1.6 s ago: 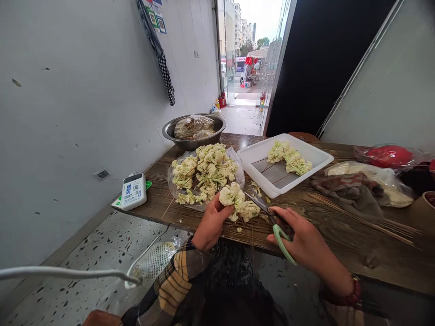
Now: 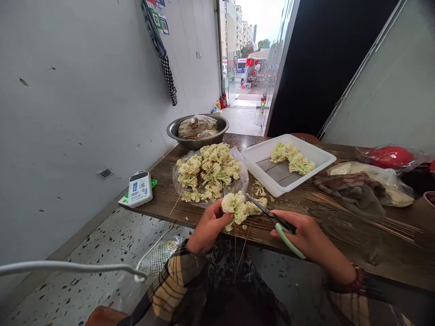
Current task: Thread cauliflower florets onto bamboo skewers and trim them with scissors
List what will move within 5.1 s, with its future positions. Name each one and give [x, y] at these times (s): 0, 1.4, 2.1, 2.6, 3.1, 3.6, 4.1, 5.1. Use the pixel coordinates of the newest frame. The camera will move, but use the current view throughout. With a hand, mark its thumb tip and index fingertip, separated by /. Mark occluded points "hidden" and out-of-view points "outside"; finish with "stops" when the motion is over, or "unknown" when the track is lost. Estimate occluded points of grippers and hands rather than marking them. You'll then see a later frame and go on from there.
green-handled scissors: [276, 222] [300, 224] [308, 223] [268, 224] [272, 225] [272, 226] [273, 229] [293, 216]
large cauliflower skewer: [235, 207] [222, 201] [225, 202] [228, 206] [230, 205] [230, 207] [230, 207] [220, 201]
left hand: [238, 214]/[240, 199] [226, 209]/[225, 194] [222, 202]/[226, 201] [227, 206]/[229, 200] [229, 210]/[230, 203] [233, 214]/[231, 205] [233, 212]/[231, 204] [224, 203]/[220, 196]
right hand: [273, 231]/[269, 214] [310, 234]/[303, 219] [311, 233]/[306, 214] [283, 237]/[271, 217] [285, 236]/[273, 216] [286, 238]/[273, 218] [285, 240]/[272, 221] [293, 227]/[285, 218]

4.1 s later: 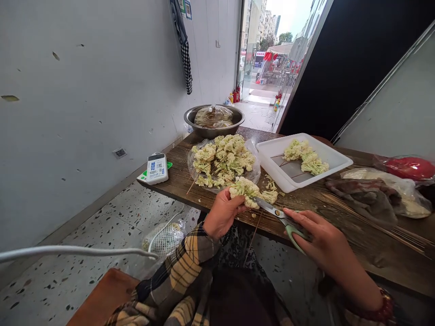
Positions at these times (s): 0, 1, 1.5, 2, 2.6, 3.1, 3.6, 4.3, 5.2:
green-handled scissors: [283, 217] [306, 207] [306, 215] stops
large cauliflower skewer: [245, 192] [234, 185] [250, 195] [249, 200] [253, 204] [229, 201] [231, 199] [241, 197] hidden
small cauliflower skewer: [270, 196] [270, 196] [270, 196] [270, 196] [270, 196] [270, 196] [268, 196] [270, 190] [248, 197]
left hand: [249, 196]/[246, 189] [239, 187]/[235, 181] [253, 197]/[251, 188] [246, 187]/[245, 188] [252, 192]/[247, 197] [232, 190]/[227, 192] [232, 187]/[228, 190] [241, 184]/[238, 187] [241, 183]/[246, 185]
right hand: [294, 229]/[283, 210] [303, 218]/[295, 210] [265, 216]/[261, 210] [259, 219]/[253, 219] [259, 220]/[256, 226] [258, 221]/[253, 218] [275, 213]/[270, 212] [277, 207]/[274, 203] [257, 210]/[261, 224]

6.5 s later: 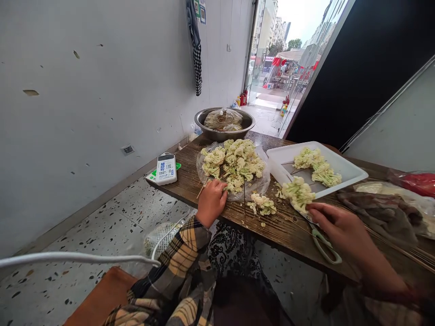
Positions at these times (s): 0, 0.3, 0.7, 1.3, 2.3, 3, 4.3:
large cauliflower skewer: [262, 205] [262, 205] [262, 205] [275, 201] [264, 218] [266, 220] [262, 222]
small cauliflower skewer: [298, 193] [282, 199] [285, 204] stops
small cauliflower floret: [235, 185] [235, 185] [233, 185] [237, 189] [246, 202] [248, 198] [246, 198]
left hand: [226, 191]/[227, 188] [225, 189]/[226, 190] [229, 186]/[229, 185] [235, 191]/[236, 189] [251, 200]/[249, 198] stops
right hand: [310, 213]/[305, 210] [294, 211]/[288, 213] [294, 221]/[288, 213] [286, 221]/[279, 215] [278, 243]/[269, 235] [281, 243]/[271, 235] [277, 245]/[267, 237]

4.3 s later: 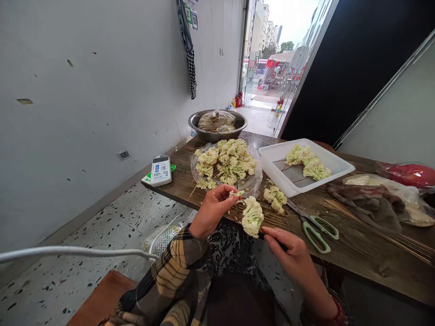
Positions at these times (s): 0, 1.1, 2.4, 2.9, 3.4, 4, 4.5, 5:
large cauliflower skewer: [252, 216] [248, 219] [246, 217] [261, 229] [272, 210] [267, 203] [258, 207] [252, 206]
small cauliflower floret: [236, 194] [234, 197] [235, 204] [250, 218] hidden hidden hidden hidden
round cauliflower floret: hidden hidden hidden hidden hidden [227, 184] [239, 185] [246, 185]
left hand: [240, 197]/[238, 195] [239, 200]/[235, 199] [245, 202]/[243, 208] [262, 216]/[259, 221] [226, 198]/[227, 195] [214, 183]/[214, 185] [236, 186]/[233, 187] [243, 186]/[240, 186]
right hand: [266, 237]/[257, 230] [261, 238]/[252, 233] [254, 237]/[249, 234] [267, 251]/[265, 245] [276, 231]/[274, 228] [271, 219]/[269, 221] [267, 222]/[261, 221] [262, 220]/[256, 221]

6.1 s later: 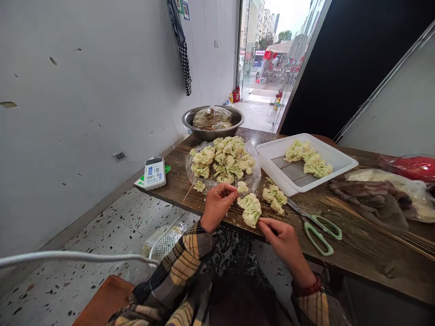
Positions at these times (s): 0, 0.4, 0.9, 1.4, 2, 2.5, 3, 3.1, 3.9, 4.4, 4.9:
large cauliflower skewer: [250, 209] [249, 210] [249, 211] [250, 209] [251, 206] [252, 195] [246, 190] [248, 190] [251, 193] stops
left hand: [239, 192]/[236, 193] [240, 195]/[237, 195] [241, 196]/[238, 197] [241, 196]/[241, 200] [241, 191]/[242, 193] [249, 193]/[250, 194] [255, 195]/[252, 191] [257, 196]/[254, 192] [256, 192]/[255, 188] [258, 189]/[255, 184] [253, 185]/[250, 183]
right hand: [261, 223]/[255, 224] [261, 224]/[254, 224] [261, 225]/[255, 225] [261, 226]/[255, 225] [263, 225]/[258, 226] [258, 214]/[252, 212] [256, 212]/[249, 211] [257, 212]/[250, 209] [261, 214]/[252, 211] stops

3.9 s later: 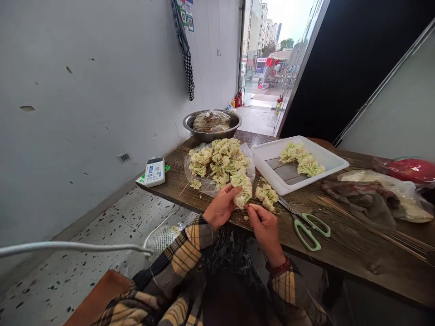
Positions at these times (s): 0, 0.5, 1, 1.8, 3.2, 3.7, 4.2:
left hand: [246, 188]/[246, 185] [247, 186]/[246, 181] [242, 182]/[241, 181] [244, 176]/[241, 181] [246, 181]/[246, 183] [245, 177]/[242, 184] [239, 174]/[241, 177]
right hand: [250, 209]/[243, 207] [250, 210]/[243, 208] [250, 209]/[243, 209] [251, 209]/[243, 210] [252, 209]/[247, 216] [252, 209]/[246, 215] [255, 206]/[249, 213]

